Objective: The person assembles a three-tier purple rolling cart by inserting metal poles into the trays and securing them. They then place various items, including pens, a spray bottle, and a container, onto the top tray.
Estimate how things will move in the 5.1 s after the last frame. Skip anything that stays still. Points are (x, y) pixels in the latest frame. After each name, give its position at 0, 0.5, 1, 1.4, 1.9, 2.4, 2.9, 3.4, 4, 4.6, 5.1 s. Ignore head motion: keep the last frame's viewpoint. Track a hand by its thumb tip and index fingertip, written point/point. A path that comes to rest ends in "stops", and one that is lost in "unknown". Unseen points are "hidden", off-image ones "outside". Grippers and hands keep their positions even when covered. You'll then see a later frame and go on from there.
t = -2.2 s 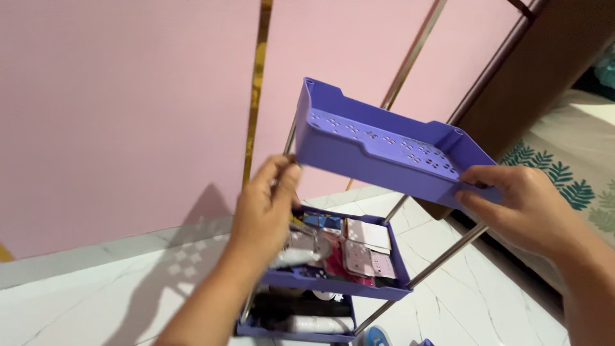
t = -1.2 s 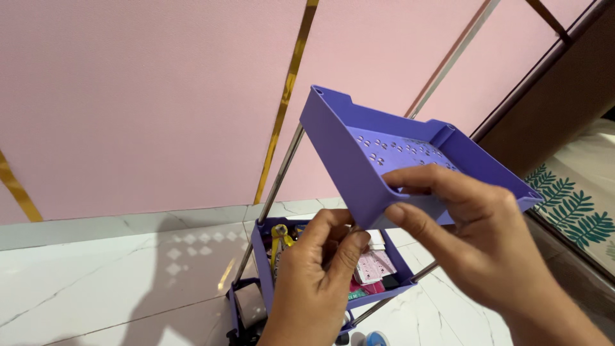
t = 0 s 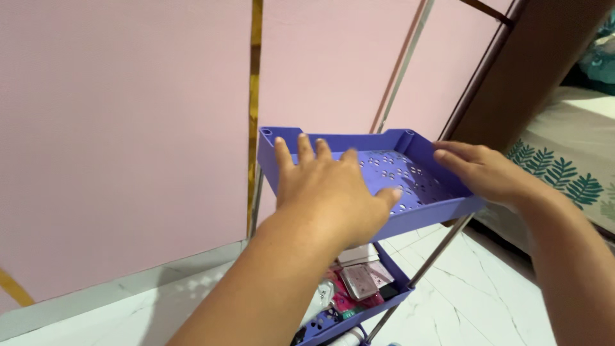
purple perforated cart tray: (380, 185) (347, 182) (326, 178) (349, 181) (346, 187) (336, 173) stops
bundle of pens: hidden hidden hidden hidden hidden outside outside outside outside outside (378, 124)
left hand: (398, 183)/(343, 141) (374, 193)/(336, 152) (359, 190)/(318, 161) (365, 178)/(332, 155) (354, 184)/(326, 159) (454, 264)/(469, 258) outside outside outside (432, 325)/(444, 329) (323, 179)/(307, 158)
right hand: (437, 150)/(438, 144) (433, 156)/(433, 157) (432, 171)/(431, 160) (428, 171)/(428, 157) (505, 199)/(481, 187) outside outside outside outside outside (434, 144)/(399, 122)

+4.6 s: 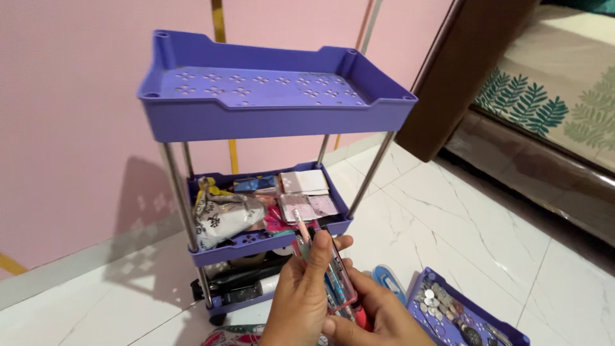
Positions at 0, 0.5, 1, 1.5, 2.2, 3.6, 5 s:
bundle of pens: (329, 274) (283, 29) (202, 65) (219, 80) (257, 93) (257, 102) (257, 102)
left hand: (321, 232)/(348, 241) (93, 37)/outside (166, 78)/(166, 28) (165, 76)/outside (171, 67)/(157, 6) (397, 345)/(400, 335) (381, 331)/(387, 320)
right hand: (329, 314)/(328, 268) outside (189, 81)/(189, 74) (172, 50)/(208, 73) (248, 82)/(224, 84) outside (394, 328)/(412, 327)

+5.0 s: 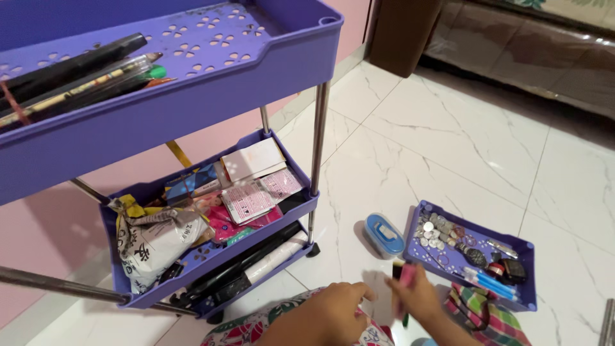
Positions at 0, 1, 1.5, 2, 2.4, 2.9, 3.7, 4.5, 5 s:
bundle of highlighters: (403, 286) (175, 8) outside outside outside outside outside outside outside
clear oval container with blue lid: (383, 235) (383, 235) (383, 235) (383, 235) (383, 235) (383, 235) (367, 234) (409, 119) outside

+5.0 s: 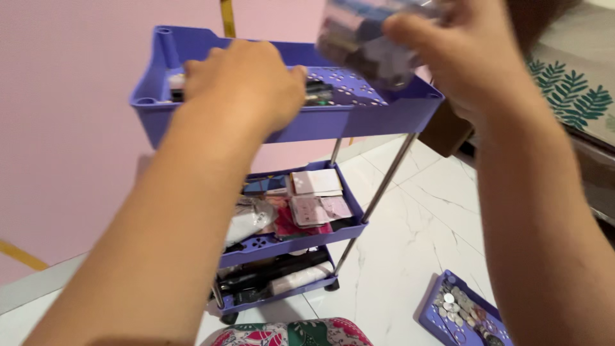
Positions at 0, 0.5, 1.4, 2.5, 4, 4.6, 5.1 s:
bundle of highlighters: (187, 83) (186, 82) (229, 73) (229, 73) (229, 73) (267, 74) (260, 77)
clear oval container with blue lid: (375, 40) (267, 35) (270, 44) stops
blue spray bottle: hidden hidden hidden outside (368, 43) (340, 55) (334, 53)
left hand: (298, 70)/(260, 72) (300, 74)/(262, 67) (480, 278)/(481, 277) outside (285, 38)/(246, 31) (271, 96)/(267, 89) (269, 99)/(257, 73)
right hand: (397, 28)/(408, 3) (303, 57)/(274, 25) (469, 283)/(467, 254) outside outside (345, 30)/outside (346, 26)/outside

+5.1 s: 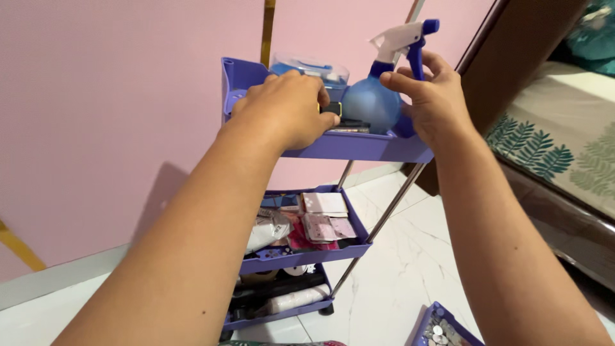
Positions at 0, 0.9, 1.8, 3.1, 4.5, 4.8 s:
bundle of highlighters: (325, 109) (298, 116) stops
purple tray with coins and watches: (445, 330) (445, 330) (445, 330) (434, 331) outside outside
steel pole: hidden hidden hidden hidden (389, 319) (416, 321)
left hand: (334, 124)/(322, 105) (487, 249)/(494, 231) outside outside (376, 341)/(371, 334) (401, 343)/outside
right hand: (385, 79)/(407, 51) (483, 244)/(485, 225) outside outside outside outside/(516, 335)

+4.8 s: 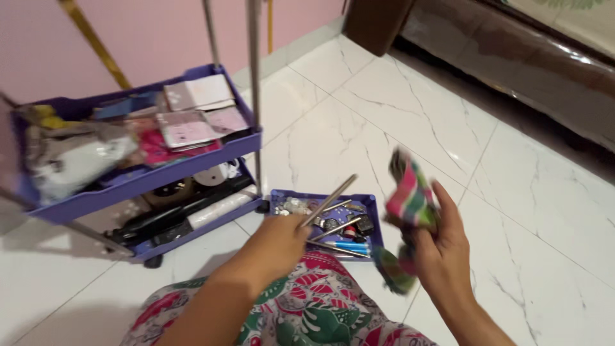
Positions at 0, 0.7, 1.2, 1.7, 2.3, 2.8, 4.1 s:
plaid cloth: (407, 216) (278, 100) (164, 244) outside (69, 267) outside outside
steel pole: (325, 204) (93, 295) (68, 111) outside hidden hidden hidden
left hand: (307, 232)/(304, 239) outside outside/(125, 260) unknown
right hand: (420, 231)/(431, 190) (333, 12)/(322, 54) (88, 83)/(92, 133) outside outside unknown

